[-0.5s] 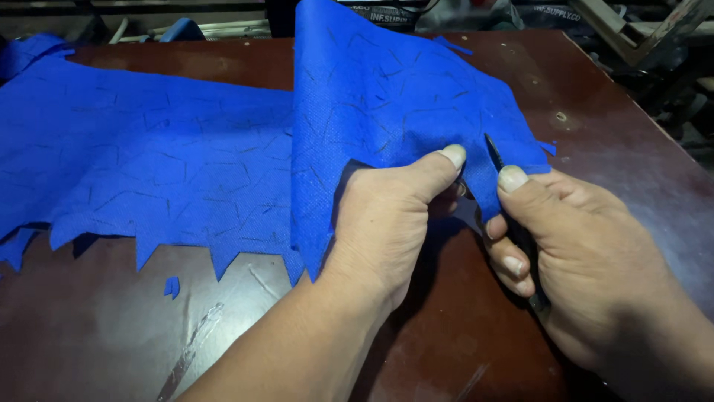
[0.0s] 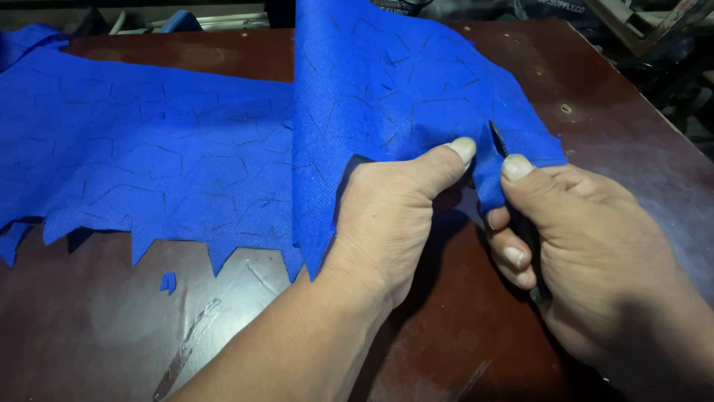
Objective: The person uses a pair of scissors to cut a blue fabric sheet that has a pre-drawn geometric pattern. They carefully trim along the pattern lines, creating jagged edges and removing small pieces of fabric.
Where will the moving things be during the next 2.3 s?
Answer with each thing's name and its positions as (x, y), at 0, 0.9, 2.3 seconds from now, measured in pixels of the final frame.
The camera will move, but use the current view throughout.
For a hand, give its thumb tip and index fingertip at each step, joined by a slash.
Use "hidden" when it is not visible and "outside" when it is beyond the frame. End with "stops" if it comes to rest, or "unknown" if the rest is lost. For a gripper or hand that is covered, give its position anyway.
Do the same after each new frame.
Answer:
blue patterned fabric sheet: (329, 121) (330, 122) (353, 125)
black scissors: (521, 220) (523, 221) (528, 201)
left hand: (470, 141)/(464, 134) (474, 139)/(470, 142) (470, 112)/(492, 181)
right hand: (508, 157)/(500, 220) (513, 158)/(501, 217) (532, 137)/(491, 177)

